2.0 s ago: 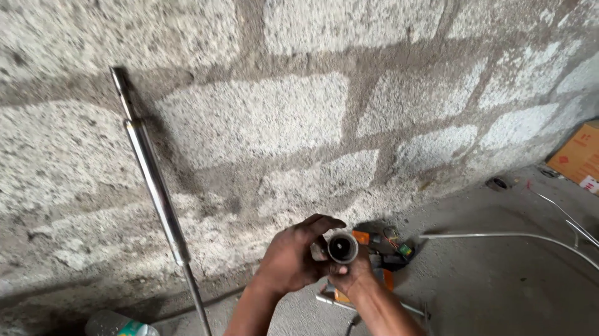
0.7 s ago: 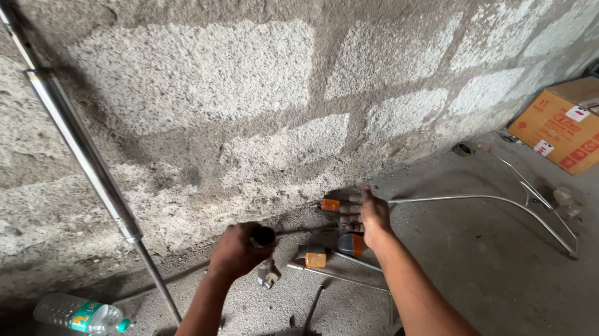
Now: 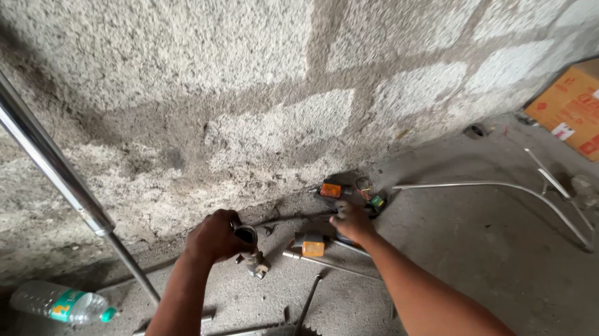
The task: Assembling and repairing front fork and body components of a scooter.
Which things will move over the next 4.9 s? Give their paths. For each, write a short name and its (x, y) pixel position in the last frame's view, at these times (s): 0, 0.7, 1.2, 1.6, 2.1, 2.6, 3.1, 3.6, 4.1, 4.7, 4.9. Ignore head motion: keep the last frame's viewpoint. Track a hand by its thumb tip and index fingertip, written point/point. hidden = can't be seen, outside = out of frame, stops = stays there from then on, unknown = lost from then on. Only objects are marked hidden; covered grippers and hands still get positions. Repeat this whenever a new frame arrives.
fork outer tube: (250, 248) (237, 253) (239, 249) (240, 247) (231, 255) (226, 252) (223, 253) (226, 258) (233, 260) (260, 209) (263, 209)
black turn signal with yellow-amber lens: (311, 245) (317, 223) (279, 193) stops
black turn signal with orange lens: (349, 234) (349, 234) (350, 220) (351, 214) (344, 220) (344, 228) (343, 244) stops
black turn signal with orange lens and wires: (332, 189) (332, 189) (332, 189) (332, 189) (332, 189) (327, 176) (333, 184) stops
left hand: (253, 253)/(240, 231) (229, 260)/(212, 247) (230, 253)/(214, 244) (231, 251)/(215, 241) (224, 256)/(204, 245) (220, 259)/(204, 253) (213, 261)/(200, 252) (211, 268)/(198, 250) (224, 266)/(207, 255) (230, 201)/(224, 211) (220, 200)/(222, 212)
right hand: (333, 219)/(340, 206) (309, 235)/(325, 230) (340, 233)/(357, 208) (345, 223)/(353, 208) (339, 208)/(345, 200) (317, 192)/(307, 178) (291, 227)/(293, 222) (302, 242)/(298, 240) (299, 245)/(296, 240) (310, 191)/(305, 204) (312, 193)/(311, 202)

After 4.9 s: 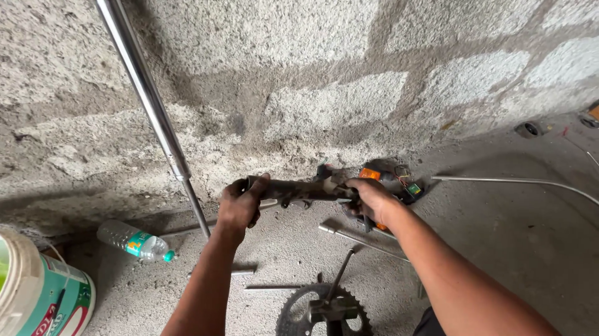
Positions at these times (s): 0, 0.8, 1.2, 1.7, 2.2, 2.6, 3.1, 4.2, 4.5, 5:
fork outer tube: (299, 190) (293, 186) (273, 220) (283, 214) (297, 191) (308, 193) (321, 202) (309, 212) (308, 223) (307, 223)
left hand: (264, 177)/(263, 188) (258, 205)/(276, 212) (260, 192)/(277, 192) (260, 194)/(277, 196) (253, 179)/(228, 174) (319, 206)/(287, 157) (330, 215)/(302, 159) (329, 228)/(321, 199) (313, 228)/(316, 207) (299, 206)/(311, 196)
right hand: (346, 182)/(343, 190) (299, 180)/(306, 149) (265, 255)/(263, 211) (272, 248)/(276, 207) (335, 219)/(330, 185) (325, 226)/(326, 186) (315, 223)/(313, 189) (314, 233)/(317, 215) (329, 234)/(330, 223) (330, 229)/(321, 206)

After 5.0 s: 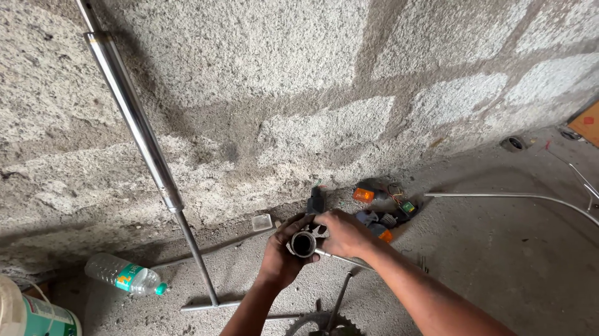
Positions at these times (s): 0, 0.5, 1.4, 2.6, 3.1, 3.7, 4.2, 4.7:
fork outer tube: (304, 242) (304, 241) (304, 198) (308, 279) (297, 306) (299, 311) (294, 307) (299, 300)
left hand: (295, 225)/(307, 214) (296, 225)/(310, 215) (263, 208)/(276, 202) (291, 268)/(302, 301) (294, 276)/(305, 302) (295, 271)/(305, 300) (293, 270)/(307, 298) (295, 270)/(307, 304)
right hand: (327, 246)/(317, 223) (328, 243)/(317, 221) (349, 177)/(346, 182) (297, 285)/(300, 256) (282, 328)/(281, 281) (277, 335)/(275, 285) (293, 311)/(291, 269) (295, 308)/(294, 264)

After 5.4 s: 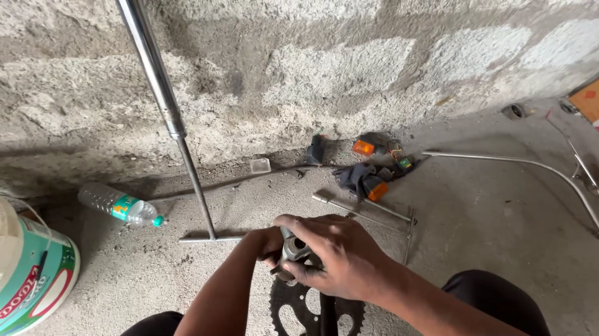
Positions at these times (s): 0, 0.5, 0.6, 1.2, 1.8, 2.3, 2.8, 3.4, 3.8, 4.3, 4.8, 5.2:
fork outer tube: (293, 252) (323, 218) (323, 219) (297, 244) (349, 259) (402, 258) (420, 261) (364, 207) (344, 188) (342, 189) (314, 158) (303, 165)
left hand: (293, 234)/(294, 245) (285, 231)/(286, 242) (291, 225)/(288, 248) (301, 218)/(300, 240) (316, 215)/(318, 246) (320, 219)/(323, 250) (322, 219)/(322, 246) (317, 211)/(319, 241) (301, 177)/(323, 212) (312, 212)/(307, 219) (315, 155)/(303, 152) (317, 157)/(300, 147)
right hand: (285, 266)/(281, 219) (321, 223)/(327, 168) (325, 222)/(331, 168) (293, 246)/(297, 211) (359, 263)/(363, 216) (419, 277)/(434, 212) (433, 280)/(452, 207) (392, 167)/(402, 137) (373, 136)/(381, 134) (371, 141)/(377, 144) (353, 153)/(343, 168) (303, 195)/(307, 168)

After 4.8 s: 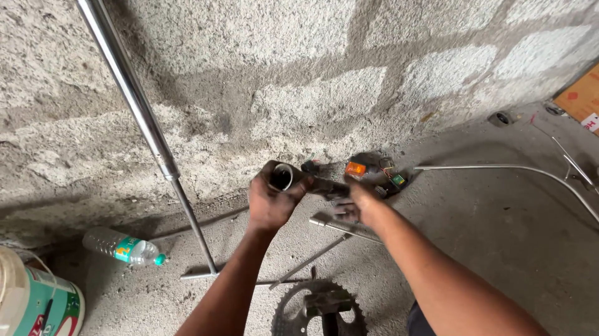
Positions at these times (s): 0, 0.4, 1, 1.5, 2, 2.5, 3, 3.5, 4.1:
fork outer tube: (309, 183) (299, 191) (314, 197) (306, 201) (309, 213) (307, 217) (302, 268) (303, 269) (306, 271)
small metal sleeve: hidden hidden hidden hidden (326, 209) (328, 206) (327, 206) (324, 214) (318, 220)
left hand: (308, 181)/(296, 179) (311, 182)/(294, 174) (330, 209)/(315, 177) (324, 212)/(311, 189) (323, 234)/(311, 205) (317, 235)/(311, 216) (292, 286)/(309, 280) (283, 280)/(309, 266) (287, 270)/(308, 252)
right hand: (347, 175)/(339, 189) (302, 219)/(304, 192) (302, 213)/(305, 176) (312, 229)/(312, 210) (334, 220)/(334, 207) (327, 220)/(329, 206) (322, 221)/(324, 212) (320, 227)/(322, 217) (317, 233)/(321, 218)

